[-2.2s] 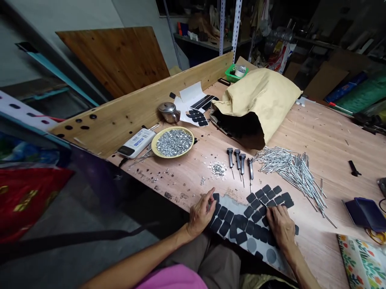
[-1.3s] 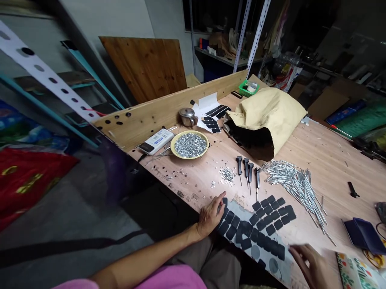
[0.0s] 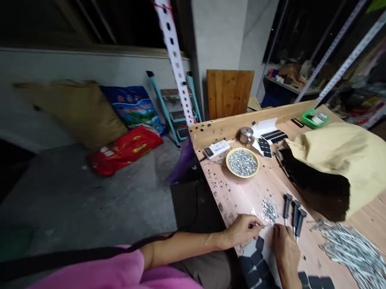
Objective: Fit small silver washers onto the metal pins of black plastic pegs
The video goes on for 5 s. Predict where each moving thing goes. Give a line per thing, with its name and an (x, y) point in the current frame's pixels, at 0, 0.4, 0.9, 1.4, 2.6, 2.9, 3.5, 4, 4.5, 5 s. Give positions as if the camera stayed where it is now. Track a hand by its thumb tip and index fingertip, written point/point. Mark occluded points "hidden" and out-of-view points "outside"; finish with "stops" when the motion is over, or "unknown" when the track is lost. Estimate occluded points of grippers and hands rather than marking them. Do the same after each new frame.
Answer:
black plastic peg with metal pin: (255, 225) (261, 232) (270, 242) hidden hidden hidden (290, 264) outside outside outside
left hand: (259, 227)/(265, 227) (264, 227)/(268, 225) (274, 247)/(278, 242) (280, 267)/(281, 259) (277, 274)/(285, 274) (276, 266)/(283, 272) (300, 274)/(293, 267) (264, 242)/(265, 225) (253, 237)/(257, 223) (253, 238)/(257, 224)
right hand: (275, 224)/(271, 226) (275, 225)/(276, 224) (282, 246)/(288, 246) (284, 266)/(279, 259) (283, 273)/(281, 279) (287, 272)/(282, 267) (282, 271)/(273, 261) outside outside outside

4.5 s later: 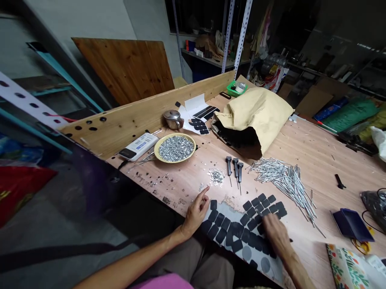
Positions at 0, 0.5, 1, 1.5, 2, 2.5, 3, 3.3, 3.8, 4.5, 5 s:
black plastic peg with metal pin: (289, 239) (277, 224) (266, 211) hidden hidden hidden hidden hidden hidden hidden hidden
black plastic peg with metal pin: (240, 173) (240, 173) (240, 173) (240, 173) (244, 170) (182, 201) (197, 183) (200, 184) (215, 188) (220, 197) (205, 204)
left hand: (208, 199)/(209, 187) (208, 200)/(210, 188) (209, 200)/(210, 188) (210, 199)/(212, 187) (213, 200)/(219, 192) (217, 195)/(222, 195) (208, 179)/(213, 177) (211, 180)/(216, 178) (222, 188)/(227, 186) (226, 197)/(231, 193) (230, 207)/(234, 209)
right hand: (272, 215)/(268, 219) (273, 211)/(268, 215) (266, 212)/(265, 217) (274, 230)/(273, 233) (250, 186)/(249, 192) (229, 186)/(229, 193) (229, 164)/(227, 168) (223, 169)/(225, 169) (226, 183)/(233, 181) (231, 197)/(228, 193) (232, 207)/(234, 209)

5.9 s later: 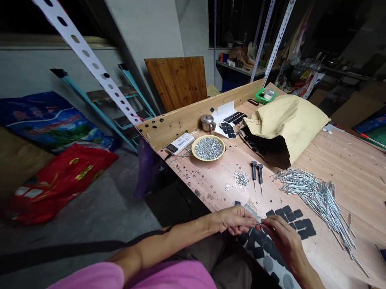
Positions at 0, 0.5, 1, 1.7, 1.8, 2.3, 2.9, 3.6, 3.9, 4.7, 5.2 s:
black plastic peg with metal pin: hidden hidden hidden hidden hidden hidden (285, 243) (336, 264) (324, 266) (313, 265) hidden
left hand: (260, 224)/(261, 231) (260, 221)/(265, 221) (262, 220)/(265, 222) (263, 222)/(269, 222) (263, 222)/(268, 223) (268, 219)/(268, 224) (277, 218)/(275, 218) (238, 206)/(243, 206) (233, 208)/(239, 207) (234, 208)/(241, 206) (235, 206)/(241, 205)
right hand: (266, 226)/(259, 224) (267, 220)/(265, 223) (267, 220)/(265, 223) (269, 220)/(267, 224) (270, 221)/(267, 226) (281, 217)/(274, 229) (289, 227)/(282, 231) (306, 227)/(301, 229) (292, 234)/(287, 235) (283, 229)/(280, 233) (296, 262)/(295, 261)

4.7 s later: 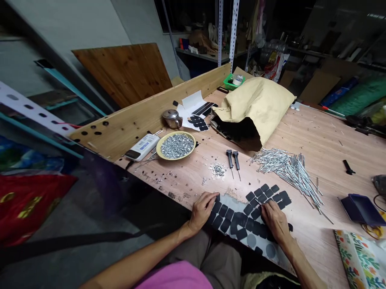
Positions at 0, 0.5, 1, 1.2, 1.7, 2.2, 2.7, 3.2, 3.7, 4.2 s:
black plastic peg with metal pin: (236, 161) (236, 161) (238, 161) (212, 176) (206, 178) (215, 175) (220, 178) (223, 185) hidden hidden
left hand: (213, 198)/(220, 195) (214, 196)/(220, 193) (229, 189)/(239, 186) (227, 191)/(235, 191) (215, 176)/(219, 172) (220, 175)/(225, 173) (224, 179)/(231, 176) (228, 186)/(234, 184) (230, 188)/(234, 193) (231, 192)/(237, 191)
right hand: (263, 204)/(261, 208) (274, 229)/(275, 229) (244, 174)/(246, 181) (234, 191)/(237, 201) (232, 164)/(228, 169) (225, 167)/(226, 173) (228, 174)/(229, 177) (230, 185)/(231, 184) (233, 189)/(231, 190) (236, 191)/(232, 190)

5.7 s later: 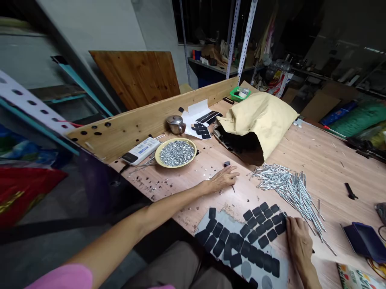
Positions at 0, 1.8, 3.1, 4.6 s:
black plastic peg with metal pin: (229, 171) hidden (211, 199) hidden
left hand: (232, 183)/(231, 186) (206, 190)/(210, 189) (216, 199)/(224, 195) (222, 219)/(229, 219)
right hand: (284, 223)/(280, 222) (261, 236)/(257, 231) (222, 195)/(229, 193) (224, 218)/(227, 222)

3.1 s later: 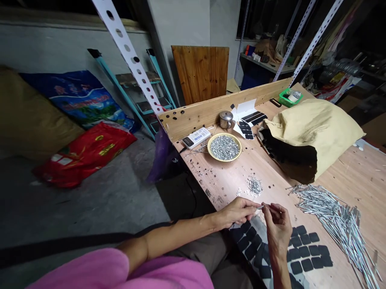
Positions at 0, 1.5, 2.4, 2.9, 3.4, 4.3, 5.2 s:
black plastic peg with metal pin: (256, 208) hidden (232, 212) (269, 248) hidden hidden hidden
left hand: (260, 210)/(264, 206) (261, 231)/(267, 234) (267, 231)/(264, 229) (273, 252)/(268, 259) (272, 246)/(270, 252) (276, 244)/(278, 250) (282, 247)/(284, 250)
right hand: (265, 207)/(270, 206) (268, 233)/(266, 236) (274, 233)/(268, 239) (279, 261)/(268, 246) (280, 252)/(271, 246) (283, 248)/(276, 243) (286, 246)/(281, 252)

